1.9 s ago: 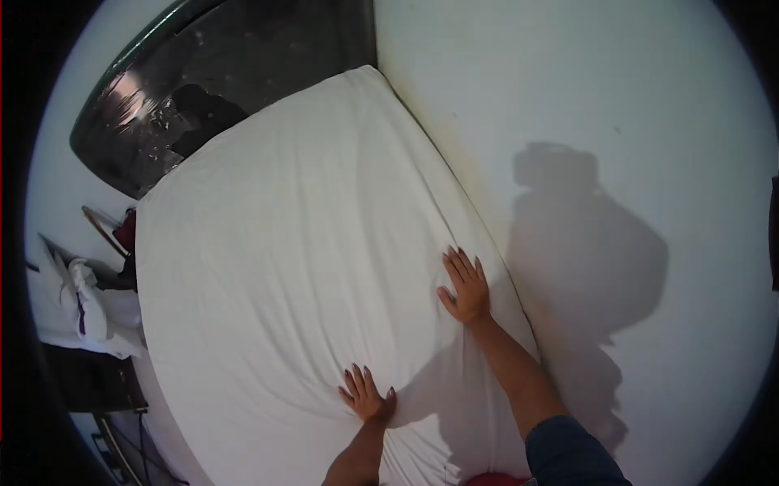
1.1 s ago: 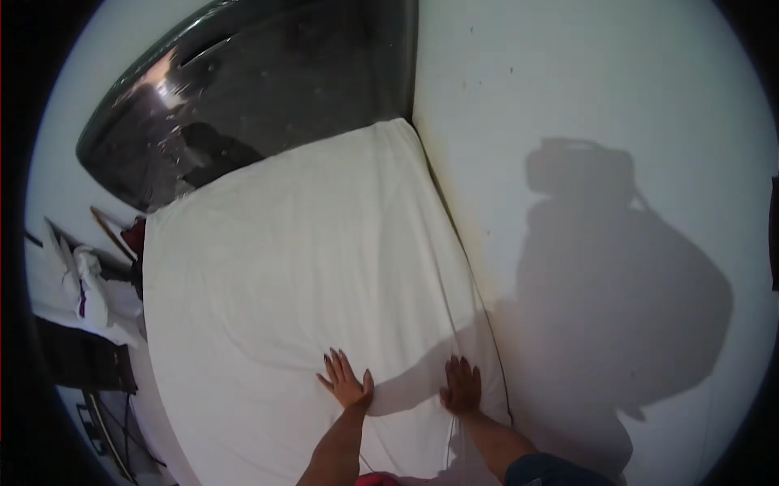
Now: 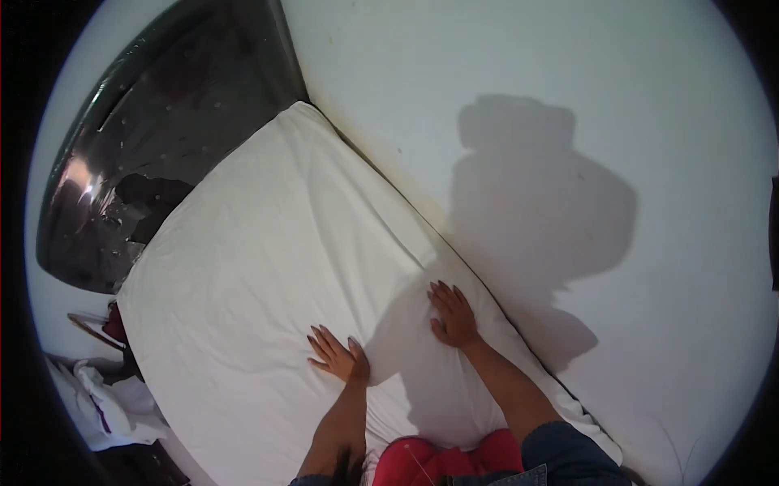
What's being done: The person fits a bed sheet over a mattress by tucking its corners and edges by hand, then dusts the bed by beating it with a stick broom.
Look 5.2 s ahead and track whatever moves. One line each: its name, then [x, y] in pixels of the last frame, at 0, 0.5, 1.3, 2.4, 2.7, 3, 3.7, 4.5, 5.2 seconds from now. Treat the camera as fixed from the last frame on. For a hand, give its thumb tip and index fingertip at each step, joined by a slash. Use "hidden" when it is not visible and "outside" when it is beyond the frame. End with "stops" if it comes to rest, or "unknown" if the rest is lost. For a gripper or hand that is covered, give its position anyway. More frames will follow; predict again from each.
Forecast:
white bed sheet: [323, 334] [348, 375] [380, 360] [384, 369] [382, 364] [380, 358] [367, 344] [319, 342] [310, 335]
left hand: [351, 341]/[320, 328] [355, 381]/[338, 366] [357, 375]/[341, 358] [358, 376]/[341, 359] unknown
right hand: [436, 317]/[431, 293] [502, 346]/[509, 340] [500, 335]/[511, 333] [520, 339]/[525, 331] [500, 342]/[510, 330] [488, 340]/[503, 327] [506, 330]/[507, 323] [440, 294]/[443, 288] [428, 254]/[441, 259]

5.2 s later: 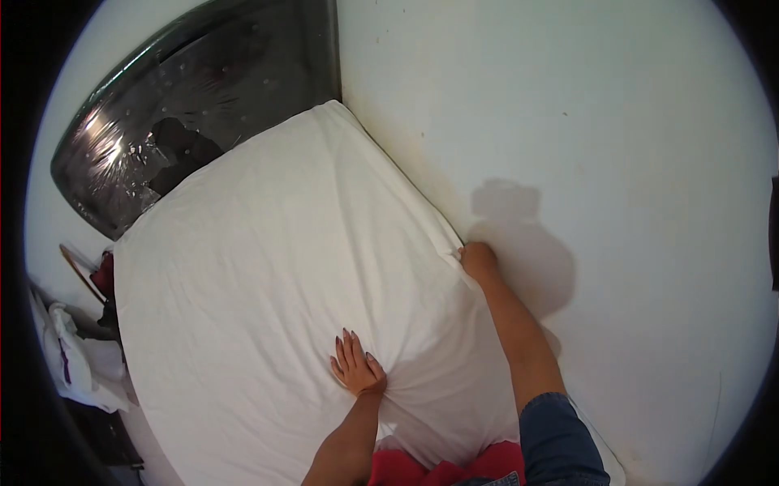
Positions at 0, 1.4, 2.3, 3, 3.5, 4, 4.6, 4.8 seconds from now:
white bed sheet: [323, 316] [302, 318] [307, 319] [311, 317] [313, 315] [325, 313] [364, 317] [385, 323]
right hand: [458, 249]/[468, 257] [443, 229]/[441, 232] [454, 223]/[459, 228] [440, 276]/[451, 251] [470, 257]/[477, 258] [523, 334]/[521, 337] [544, 349]/[546, 341] [546, 352]/[554, 349]

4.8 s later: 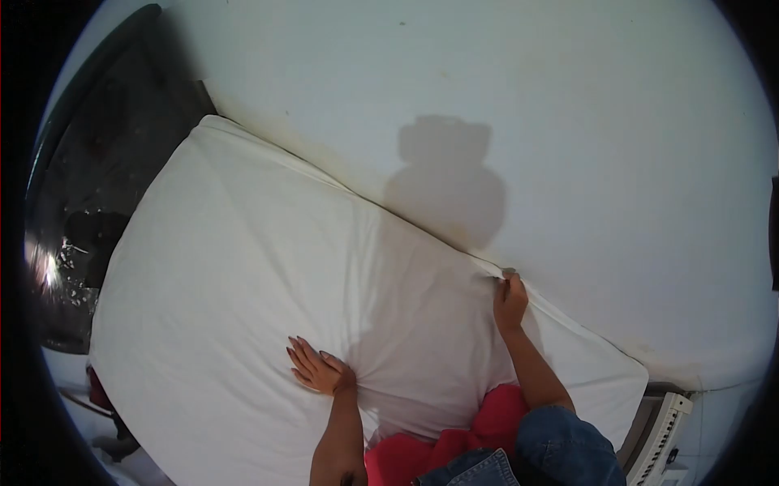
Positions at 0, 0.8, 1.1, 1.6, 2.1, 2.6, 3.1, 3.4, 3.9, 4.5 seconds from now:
white bed sheet: [323, 316] [307, 316] [279, 324] [244, 313] [199, 271] [196, 258] [194, 257] [200, 268] [190, 252] [194, 263]
left hand: [321, 355]/[299, 339] [322, 356]/[297, 340] [323, 357]/[299, 341] [312, 319]/[284, 306] [237, 210]/[211, 196] [242, 219]/[216, 204] stops
right hand: [501, 283]/[508, 278] [463, 272]/[477, 276] [349, 261]/[351, 228] [352, 243]/[358, 213] [347, 234]/[351, 208] [309, 191]/[312, 167] [264, 151]/[266, 148] [265, 150]/[276, 152] [262, 138]/[261, 143] [258, 159]/[265, 144]

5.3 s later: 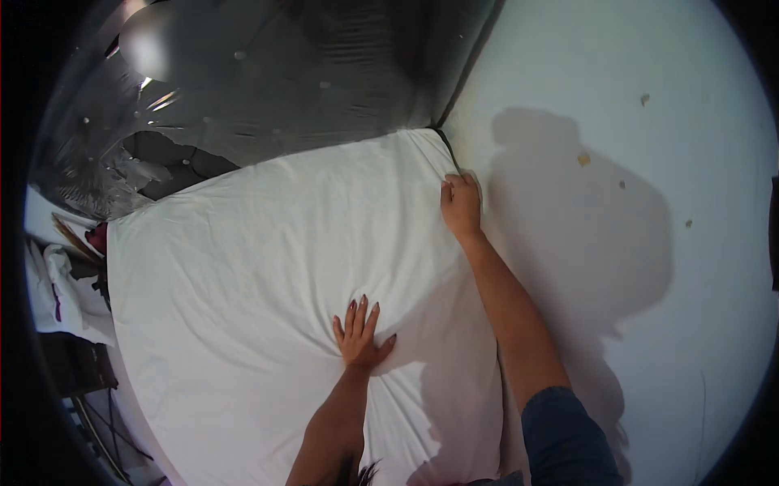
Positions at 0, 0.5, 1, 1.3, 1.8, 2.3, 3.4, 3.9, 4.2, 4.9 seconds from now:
right hand: [446, 180]/[449, 177] [431, 128]/[436, 129] [433, 123]/[436, 124] [433, 129]/[442, 128] [435, 144]/[443, 148] [452, 133]/[455, 126] [436, 147]/[440, 148] [434, 134]/[440, 124] [399, 152]/[408, 134] [401, 149]/[415, 130]

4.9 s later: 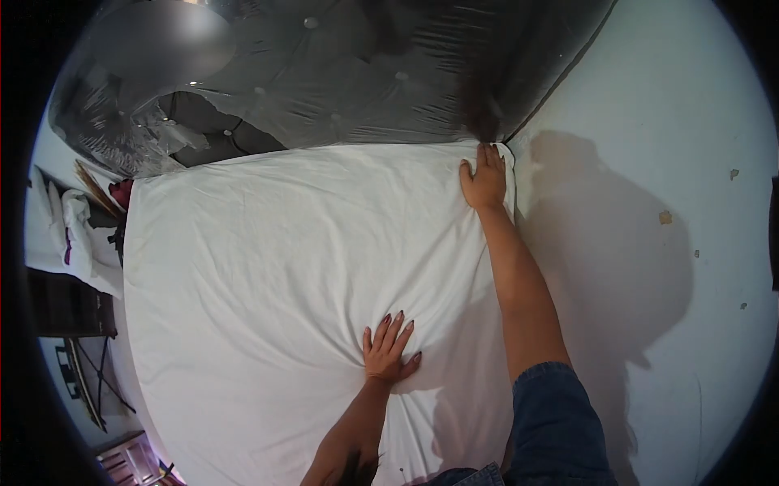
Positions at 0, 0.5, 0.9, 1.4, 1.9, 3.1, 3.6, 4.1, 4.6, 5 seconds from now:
white bed sheet: [329, 334] [327, 337] [324, 334] [328, 331] [330, 333] [328, 333] [330, 334] [334, 336] [340, 343] [345, 345]
right hand: [466, 161]/[483, 144] [487, 164]/[497, 151] [484, 151]/[497, 148] [494, 177]/[508, 183] [507, 165]/[506, 162] [500, 165]/[505, 168] [517, 204]/[509, 215] [515, 244]/[510, 254] [484, 395]/[514, 376] [488, 404]/[512, 390]

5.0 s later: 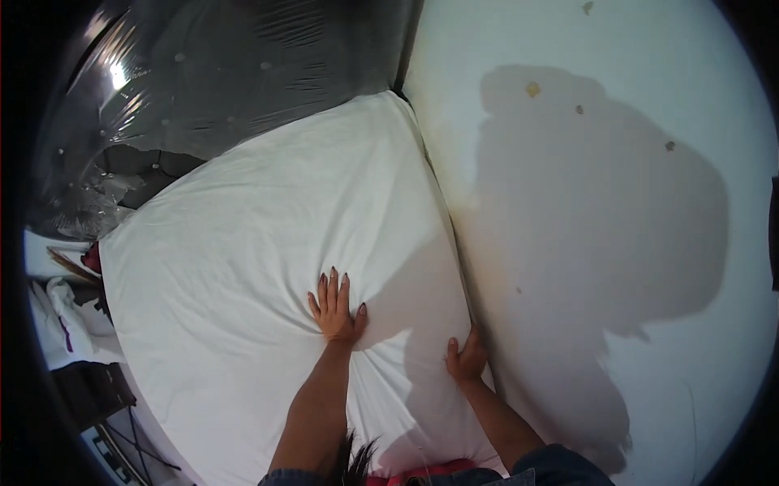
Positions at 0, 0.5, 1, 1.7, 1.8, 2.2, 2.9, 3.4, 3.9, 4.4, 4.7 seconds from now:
white bed sheet: [298, 316] [303, 332] [291, 391] [335, 429] [342, 434] [375, 457] [414, 485] outside outside [398, 453] [366, 428]
left hand: [358, 307]/[344, 276] [362, 309]/[346, 279] [414, 454]/[397, 427] [433, 474]/[414, 441] [433, 474]/[414, 441] [432, 473]/[417, 442] [430, 463]/[422, 456] outside/[445, 482] outside/[446, 480] outside unknown
right hand: [452, 341]/[474, 322] [451, 338]/[474, 323] [468, 385]/[482, 380] [497, 468]/[496, 468] [496, 469]/[496, 470] [497, 469]/[497, 470] [497, 472]/[497, 469] outside outside outside outside

